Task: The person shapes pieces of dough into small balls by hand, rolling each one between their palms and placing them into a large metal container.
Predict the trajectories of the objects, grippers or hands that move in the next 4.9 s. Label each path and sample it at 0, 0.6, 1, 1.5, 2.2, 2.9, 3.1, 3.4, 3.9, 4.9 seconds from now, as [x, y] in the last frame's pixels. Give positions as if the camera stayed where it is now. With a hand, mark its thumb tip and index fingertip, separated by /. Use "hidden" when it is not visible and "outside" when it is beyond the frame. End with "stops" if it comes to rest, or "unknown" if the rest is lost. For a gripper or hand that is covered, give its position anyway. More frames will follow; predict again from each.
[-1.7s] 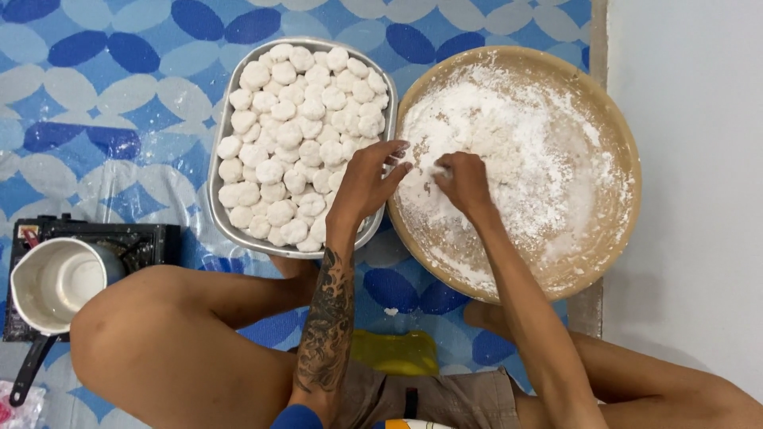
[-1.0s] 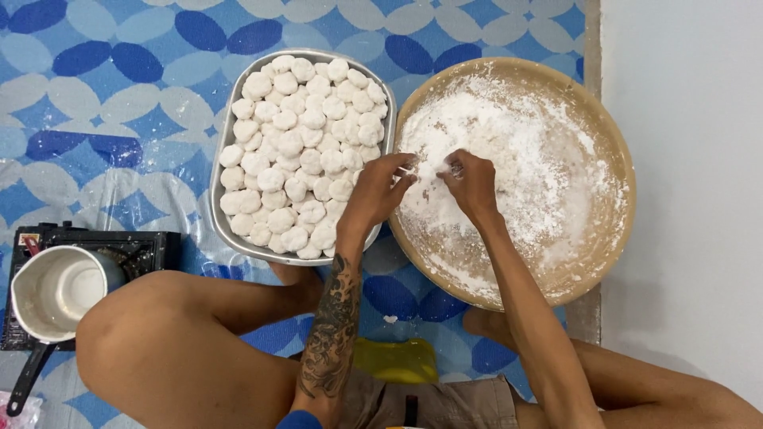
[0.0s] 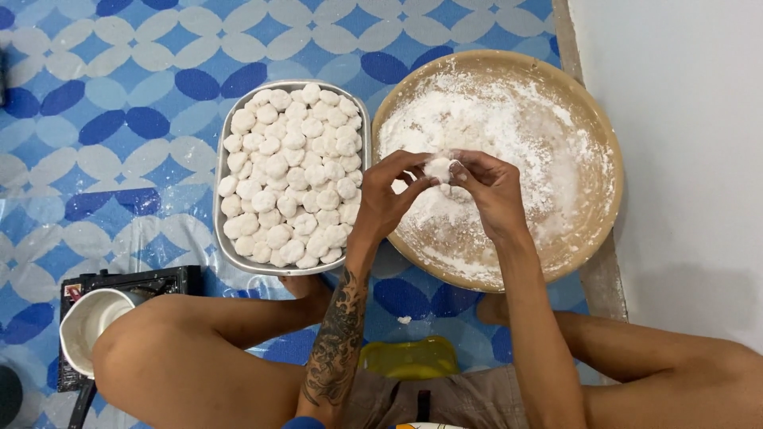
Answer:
left hand: [436, 180]/[433, 154] [431, 166]/[429, 152] [428, 166]/[428, 154] [431, 164]/[425, 149] [431, 163]/[426, 151] [429, 167]/[428, 159] [430, 161]/[428, 155] [432, 164]/[429, 145] [427, 161]/[424, 149] [435, 165]/[431, 150]

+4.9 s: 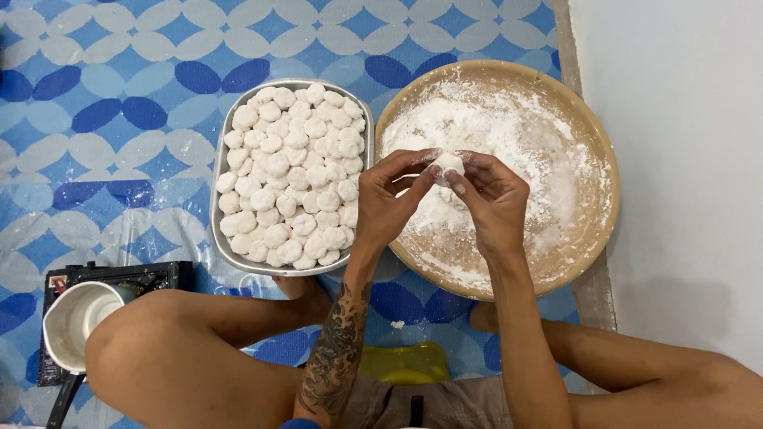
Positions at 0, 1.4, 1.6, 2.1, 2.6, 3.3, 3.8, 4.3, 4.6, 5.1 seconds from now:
small white dough ball: [447, 167] [449, 176] [450, 178] [451, 171] [440, 166] [446, 165] [445, 166] [432, 162] [421, 163] [359, 155]
left hand: [440, 170]/[436, 154] [432, 172]/[447, 154] [452, 195]/[450, 156] [446, 179]/[445, 155] [433, 170]/[434, 146] [433, 171]/[430, 154] [433, 172]/[428, 145] [423, 167]/[420, 150] [412, 169]/[408, 151] [355, 162]/[347, 146]
right hand: [445, 175]/[457, 158] [464, 173]/[473, 160] [460, 173]/[471, 162] [451, 180]/[464, 160] [442, 181]/[449, 163] [452, 172]/[465, 150] [458, 170]/[467, 155] [437, 175]/[449, 154] [429, 174]/[439, 157] [364, 159]/[377, 141]

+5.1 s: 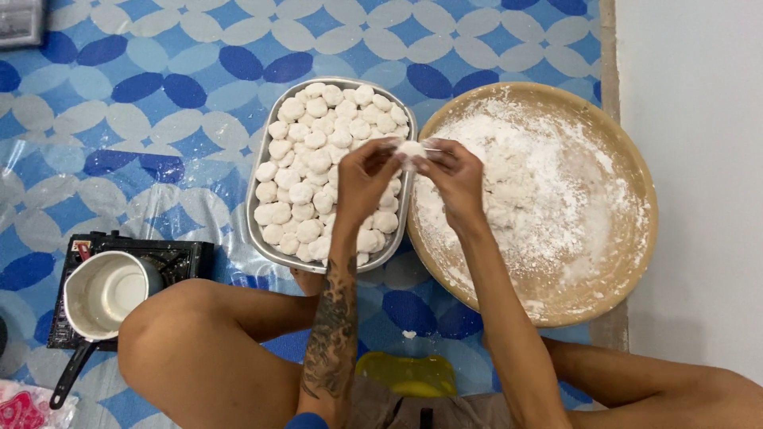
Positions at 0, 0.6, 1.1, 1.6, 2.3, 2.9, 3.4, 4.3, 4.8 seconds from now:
small white dough ball: [410, 154] [316, 128] [348, 128] [313, 122] stops
floury dough piece: hidden hidden hidden hidden hidden [513, 229] [512, 231] [495, 197] [455, 191]
large lump of dough: [497, 214] [497, 214] [497, 214] [513, 224] [518, 233] [511, 228] [504, 227] [489, 215] hidden
left hand: [405, 160]/[400, 143] [297, 133]/[299, 124] [352, 127]/[351, 110] [483, 232]/[490, 207] [495, 226]/[505, 221] [485, 228]/[500, 222] [487, 227]/[500, 223] [455, 160]/[454, 139] [407, 148]/[406, 128]
right hand: [413, 158]/[428, 143] [324, 133]/[325, 121] [409, 148]/[409, 137] [510, 231]/[523, 219] [499, 230]/[511, 224] [508, 240]/[526, 219] [508, 239]/[517, 228] [492, 204]/[486, 185] [463, 199]/[459, 190]

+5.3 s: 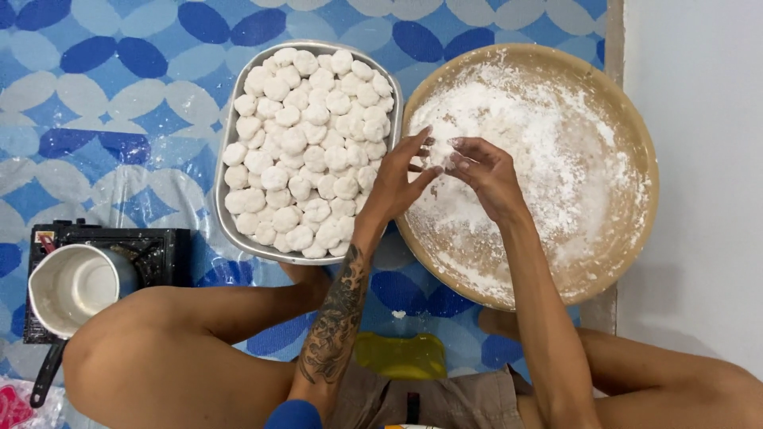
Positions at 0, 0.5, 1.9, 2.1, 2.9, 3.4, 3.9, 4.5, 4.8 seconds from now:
floury dough piece: [440, 153] [437, 151] [426, 133] [436, 142] [438, 141] [455, 148] [441, 149] [420, 152] [429, 156]
left hand: [438, 167]/[432, 128] [413, 163]/[401, 121] [384, 154]/[376, 127] [382, 154]/[374, 127] [384, 159]/[377, 131] [386, 158]/[379, 133] [386, 160]/[377, 133] [404, 165]/[400, 140] [399, 165]/[395, 141]
right hand: [453, 162]/[456, 144] [436, 152]/[447, 136] [422, 146]/[429, 128] [436, 148]/[437, 135] [439, 152]/[443, 142] [447, 154]/[447, 143] [436, 162]/[432, 157] [436, 159]/[437, 138] [435, 165]/[430, 159]

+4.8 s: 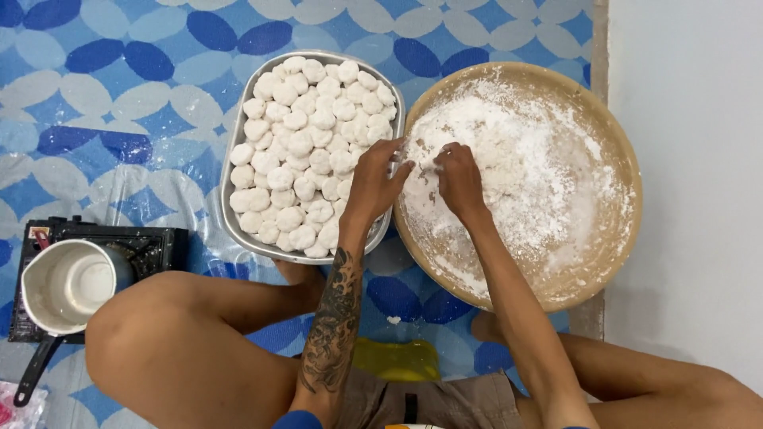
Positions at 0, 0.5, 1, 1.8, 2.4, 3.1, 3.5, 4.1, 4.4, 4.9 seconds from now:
floury dough piece: [435, 160] [432, 169] [469, 158] [473, 154] [481, 157] [486, 154] [485, 154] [486, 158] [486, 168] [489, 169]
left hand: [410, 164]/[407, 141] [410, 169]/[410, 147] [458, 160]/[467, 143] [473, 168]/[470, 141] [479, 172]/[469, 133] [469, 159]/[472, 138] [472, 160]/[477, 140] [476, 158]/[480, 139] [477, 167]/[488, 166] [483, 185]/[479, 152]
right hand: [440, 169]/[436, 162] [438, 187]/[437, 165] [473, 172]/[478, 153] [479, 160]/[485, 147] [485, 159]/[494, 147] [491, 169]/[504, 147] [492, 158]/[501, 143] [491, 173]/[504, 148] [485, 182]/[500, 148] [492, 166]/[501, 163]

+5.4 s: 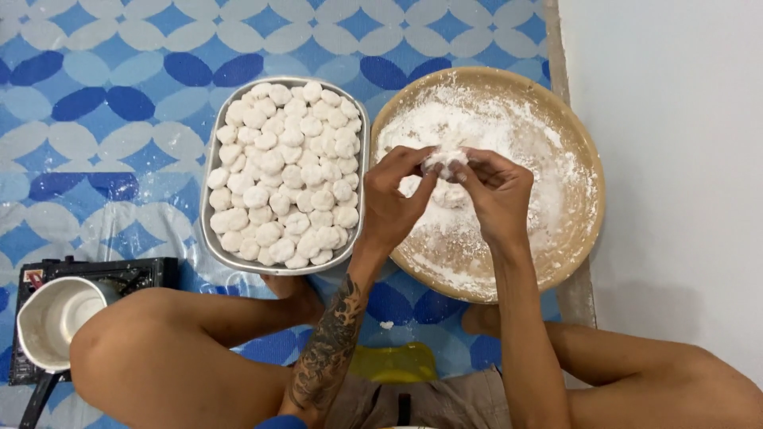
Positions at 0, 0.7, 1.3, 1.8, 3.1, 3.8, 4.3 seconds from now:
floury dough piece: [446, 161] [448, 159] [440, 162] [436, 165] [406, 180] [439, 158] [438, 165]
left hand: [437, 167]/[438, 146] [446, 181]/[434, 132] [434, 182]/[430, 147] [426, 172]/[432, 146] [382, 176]/[381, 160] [426, 167]/[423, 147] [431, 173]/[430, 156]
right hand: [451, 166]/[460, 155] [458, 158]/[460, 146] [448, 167]/[449, 155] [441, 171]/[446, 152] [413, 190]/[411, 172] [445, 167]/[455, 157] [443, 174]/[453, 159]

